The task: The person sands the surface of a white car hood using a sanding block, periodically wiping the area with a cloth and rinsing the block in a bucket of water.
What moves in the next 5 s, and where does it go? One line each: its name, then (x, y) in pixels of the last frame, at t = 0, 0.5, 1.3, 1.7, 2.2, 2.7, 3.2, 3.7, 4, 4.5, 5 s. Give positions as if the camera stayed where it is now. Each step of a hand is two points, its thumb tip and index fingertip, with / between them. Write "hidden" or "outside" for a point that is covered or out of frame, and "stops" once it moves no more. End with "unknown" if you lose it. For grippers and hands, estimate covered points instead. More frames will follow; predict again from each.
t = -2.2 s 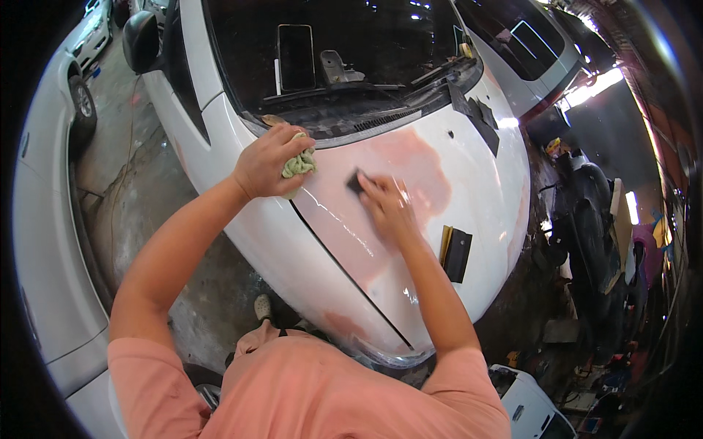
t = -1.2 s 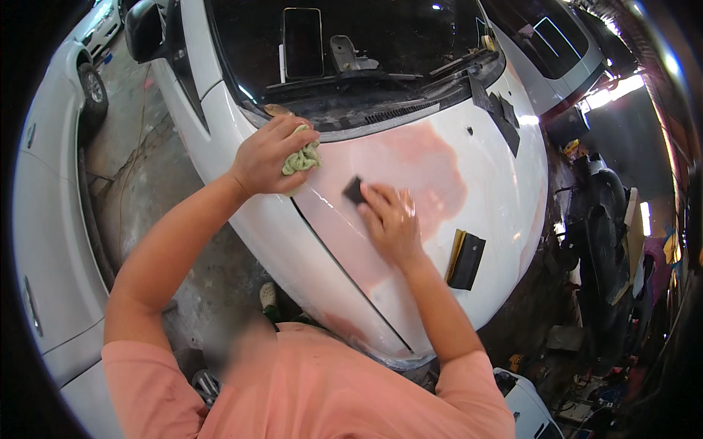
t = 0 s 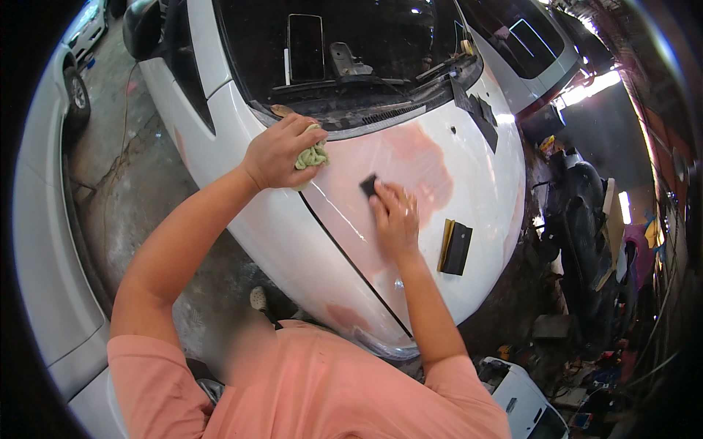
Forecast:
green cloth: (312, 155) (310, 155) (307, 155) (316, 160) (352, 162) (294, 168) (301, 169) (355, 167) (443, 265) (447, 284) (450, 282)
narrow black sanding block: (370, 187) (379, 127) (377, 128) (381, 140) (386, 159) (368, 188) (350, 183) (382, 175) (386, 188) (383, 188) (375, 183)
left hand: (314, 164)/(323, 135) (314, 163)/(324, 134) (314, 163)/(322, 135) (320, 169)/(335, 145) (354, 163)/(357, 159) (303, 176)/(316, 159) (305, 175)/(321, 156) (360, 145)/(363, 131) (423, 259)/(447, 217) (346, 195)/(385, 150) (356, 194)/(377, 154)
right hand: (375, 200)/(378, 185) (375, 138)/(384, 127) (372, 150)/(379, 134) (377, 153)/(381, 141) (380, 172)/(382, 160) (365, 201)/(367, 187) (350, 194)/(347, 177) (379, 171)/(387, 147) (465, 269)/(456, 246) (447, 280)/(464, 285) (449, 278)/(467, 287)

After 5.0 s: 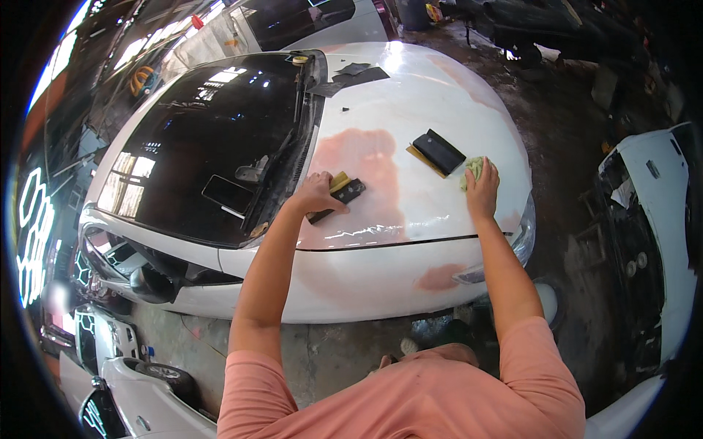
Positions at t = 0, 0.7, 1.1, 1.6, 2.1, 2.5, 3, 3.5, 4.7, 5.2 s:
narrow black sanding block: (338, 195) (348, 192) (350, 172) (353, 192) (343, 203) (343, 201) (357, 186) (375, 177) (378, 182) (349, 202)
left hand: (345, 213)/(330, 181) (349, 201)/(345, 185) (348, 181)/(343, 171) (344, 208)/(343, 191) (339, 217)/(339, 201) (340, 214)/(343, 198) (357, 199)/(359, 183) (370, 197)/(373, 179) (375, 198)/(372, 183) (346, 215)/(345, 201)

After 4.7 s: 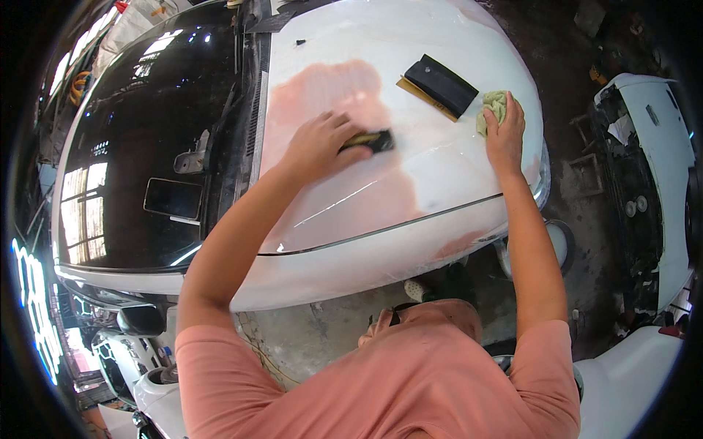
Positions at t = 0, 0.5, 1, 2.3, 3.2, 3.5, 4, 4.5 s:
narrow black sanding block: (371, 142) (331, 180) (336, 149) (324, 136) (338, 156) (362, 125) (326, 138) (322, 158)
left hand: (365, 158)/(357, 137) (330, 190)/(323, 169) (333, 162)/(324, 144) (324, 150)/(311, 138) (333, 175)/(321, 153) (354, 146)/(346, 127) (326, 154)/(310, 140) (324, 171)/(309, 158)

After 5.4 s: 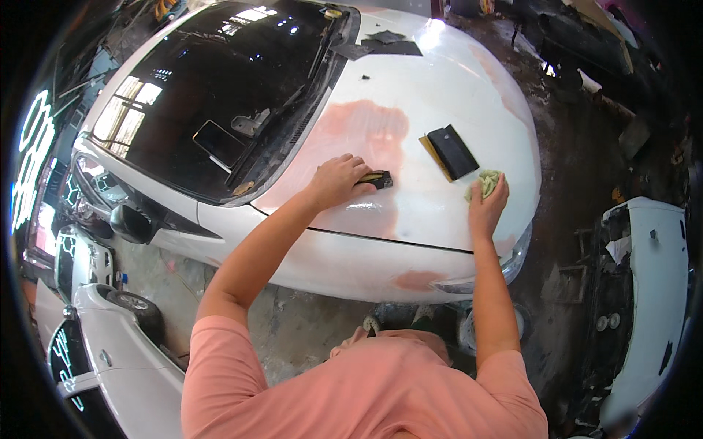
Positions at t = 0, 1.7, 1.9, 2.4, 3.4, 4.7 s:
green cloth: (484, 184) (492, 335) (487, 335) hidden hidden (512, 332)
narrow black sanding block: (376, 179) (507, 339) (496, 334) (497, 327) (495, 324) (533, 343)
left hand: (372, 187)/(366, 173) (452, 257)/(448, 221) (371, 218)/(350, 189) (342, 138)/(318, 122) (378, 209)/(350, 179) (481, 284)/(484, 270)
right hand: (475, 184)/(503, 174) (508, 330)/(512, 328) (496, 330)/(500, 331) (494, 328)/(496, 330) (491, 328)/(497, 326) (537, 337)/(532, 340)

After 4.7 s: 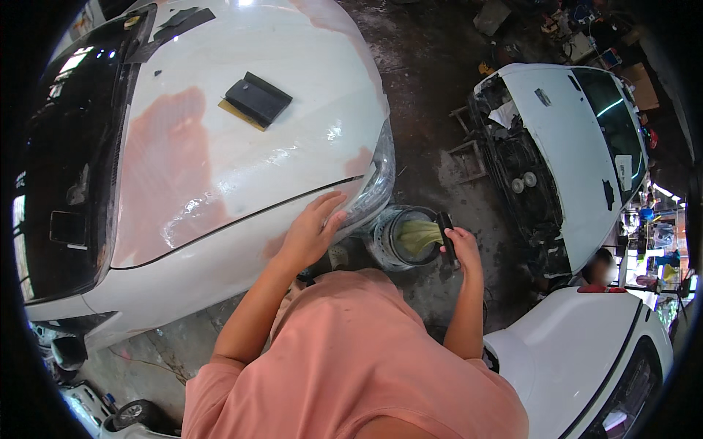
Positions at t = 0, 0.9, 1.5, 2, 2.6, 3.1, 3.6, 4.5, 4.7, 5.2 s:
green cloth: (418, 236) (167, 128) (140, 202) (139, 210) (143, 207) (145, 159) (201, 141) (233, 140) stops
narrow black sanding block: (447, 237) (201, 33) (315, 118) (229, 57) (197, 70) (292, 100) (288, 96) stops
yellow block with loose black sandpaper: (256, 100) (256, 100) (256, 100) (196, 86) (192, 65) (193, 71) stops
left hand: (343, 215)/(342, 198) (191, 138)/(220, 102) (151, 193)/(132, 176) (163, 218)/(127, 203) (167, 222)/(137, 206) (161, 171)/(140, 154) (220, 155)/(196, 137) (172, 135)/(147, 126) (179, 156)/(153, 143) (186, 194)/(157, 176)
right hand: (448, 230)/(444, 234) outside/(184, 17) (319, 98)/(305, 106) (233, 44)/(227, 50) (197, 59)/(190, 72) (297, 87)/(287, 87) (296, 84)/(289, 83) stops

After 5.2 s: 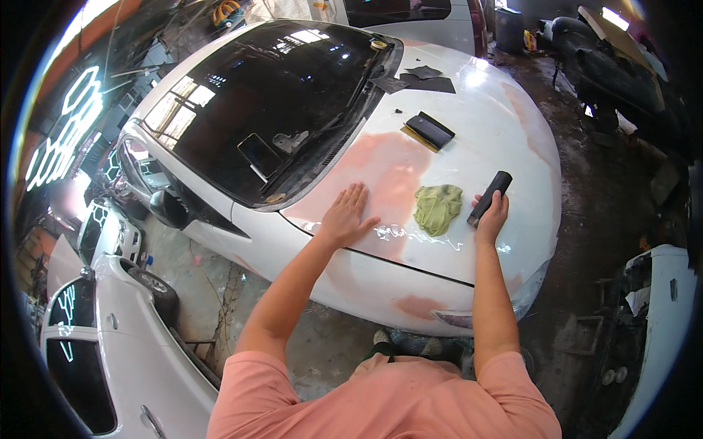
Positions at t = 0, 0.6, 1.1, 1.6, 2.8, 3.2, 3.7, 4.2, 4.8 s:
green cloth: (437, 209) (437, 209) (437, 209) (437, 209) (371, 168) (501, 181) (503, 179) stops
narrow black sanding block: (490, 199) (492, 195) (367, 182) (372, 194) (353, 185) (365, 197) (368, 183) (367, 155) (362, 193)
left hand: (375, 218)/(361, 187) (367, 253)/(354, 220) (354, 176)/(358, 168) (374, 182)/(375, 176) (364, 191)/(357, 181) (369, 202)/(362, 191) (368, 186)/(362, 176) (370, 167)/(365, 157) (362, 198)/(361, 184)
right hand: (498, 190)/(492, 189) (499, 185)/(490, 183) (359, 174)/(370, 170) (377, 172)/(370, 176) (369, 157)/(377, 148) (496, 175)/(509, 168) (497, 175)/(510, 168) (500, 173)/(513, 165) (503, 174)/(517, 167)

